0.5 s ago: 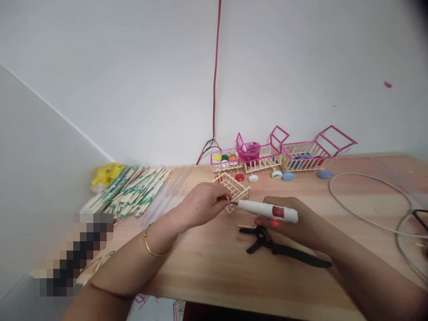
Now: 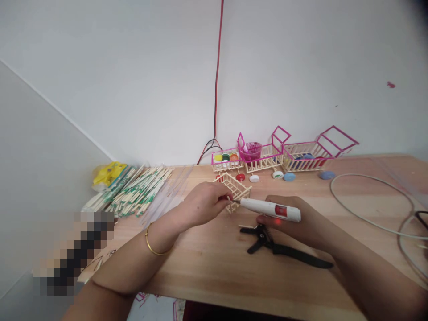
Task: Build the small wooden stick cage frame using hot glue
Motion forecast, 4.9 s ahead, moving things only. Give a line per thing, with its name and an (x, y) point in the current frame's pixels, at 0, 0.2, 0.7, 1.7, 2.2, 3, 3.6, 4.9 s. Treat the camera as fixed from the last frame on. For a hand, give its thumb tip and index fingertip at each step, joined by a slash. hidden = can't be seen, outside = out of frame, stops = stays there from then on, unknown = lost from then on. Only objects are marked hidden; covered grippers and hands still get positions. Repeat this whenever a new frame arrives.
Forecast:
white hot glue gun: (273, 210) (272, 210) (273, 210) (276, 206) (284, 206) (285, 206) (286, 205) (287, 195)
right hand: (258, 219)/(273, 222) (258, 219)/(273, 223) (258, 219)/(272, 223) (261, 214)/(275, 218) (263, 213)/(275, 217) (264, 213)/(279, 218) (265, 212)/(279, 217) (278, 206)/(290, 203)

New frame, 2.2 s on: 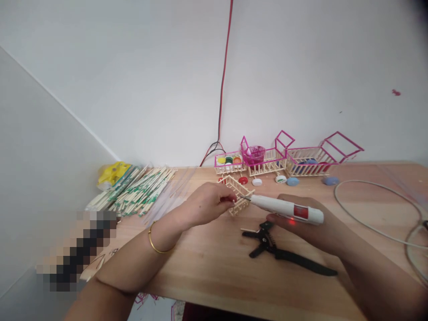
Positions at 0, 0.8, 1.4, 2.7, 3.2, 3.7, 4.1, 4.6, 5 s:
white hot glue gun: (289, 210) (289, 209) (291, 209) (291, 198) (305, 212) (314, 220) stops
short wooden stick: (238, 198) (239, 198) hidden hidden hidden (239, 201) (234, 204) (236, 205) (240, 207)
left hand: (232, 202)/(237, 204) (232, 203)/(237, 205) (232, 203)/(237, 206) (231, 204)/(238, 205) (232, 204)/(237, 206) (236, 203)/(246, 204) (234, 203)/(240, 206) (230, 206)/(234, 207) (228, 208)/(229, 214)
right hand: (267, 216)/(279, 220) (268, 216)/(283, 221) (269, 215)/(283, 221) (281, 209)/(294, 207) (313, 214)/(311, 201) (248, 207)/(245, 205) (239, 207)/(236, 206) (240, 205)/(240, 205) (240, 208)/(240, 207)

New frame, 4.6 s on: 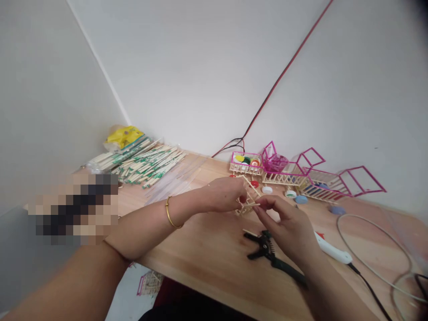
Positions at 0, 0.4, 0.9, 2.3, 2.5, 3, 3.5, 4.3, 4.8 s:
short wooden stick: (251, 205) (254, 208) (253, 210) (252, 206) (252, 204) hidden hidden (262, 200) (263, 200)
left hand: (243, 204)/(246, 207) (240, 206)/(239, 212) (241, 207)/(240, 214) (247, 206)/(250, 207) (249, 205)/(251, 207) (256, 208)/(261, 206) (256, 206)/(253, 210) (252, 204)/(252, 207) (249, 204)/(256, 207)
right hand: (257, 207)/(256, 207) (256, 209)/(255, 208) (255, 211)/(255, 212) (254, 208)/(254, 208) (256, 208)/(254, 206) (257, 209)/(252, 203) (263, 207)/(259, 206) (275, 202)/(271, 190) (270, 201)/(265, 192)

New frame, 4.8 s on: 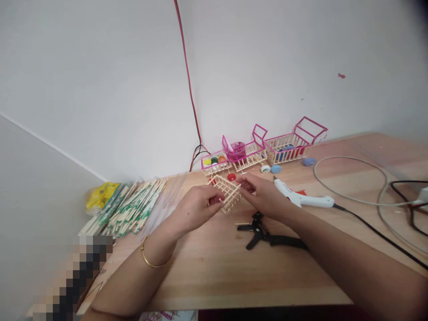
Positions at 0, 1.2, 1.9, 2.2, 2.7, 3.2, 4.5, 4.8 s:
right hand: (241, 189)/(235, 184) (241, 190)/(234, 185) (241, 190)/(234, 185) (240, 191)/(234, 186) (241, 191)/(234, 185) (242, 191)/(236, 183) (234, 198)/(228, 193) (245, 187)/(237, 179)

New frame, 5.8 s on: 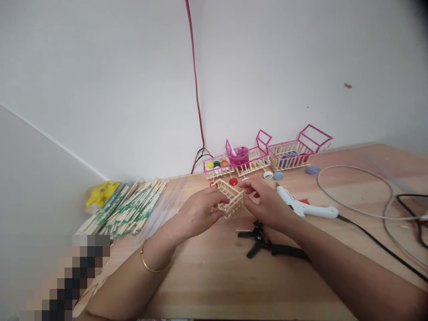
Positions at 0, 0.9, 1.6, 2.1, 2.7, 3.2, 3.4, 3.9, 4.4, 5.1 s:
left hand: (222, 210)/(231, 204) (219, 210)/(225, 209) (220, 208)/(226, 211) (221, 209)/(226, 210) (220, 207)/(225, 210) (220, 207)/(224, 209) (219, 209)/(224, 207) (220, 213)/(226, 205) (216, 216)/(222, 208) (219, 211)/(225, 213)
right hand: (245, 196)/(238, 187) (243, 201)/(237, 191) (243, 201)/(237, 191) (244, 201)/(237, 191) (243, 201)/(236, 191) (243, 202)/(237, 182) (243, 203)/(237, 182) stops

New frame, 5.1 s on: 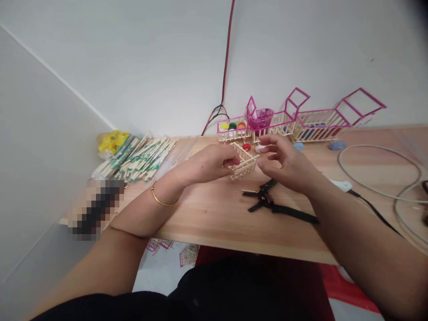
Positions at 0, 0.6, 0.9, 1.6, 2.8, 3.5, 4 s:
small unpainted wooden stick cage frame: (242, 160) (244, 160) (243, 159) (236, 159) (232, 159) stops
left hand: (231, 167)/(238, 170) (236, 167)/(243, 169) (236, 166)/(241, 169) (236, 165)/(244, 169) (233, 167)/(233, 172) (225, 170)/(226, 173) (226, 164)/(227, 164)
right hand: (259, 163)/(258, 140) (257, 168)/(253, 148) (258, 166)/(253, 146) (243, 169)/(237, 163) (242, 168)/(238, 165) stops

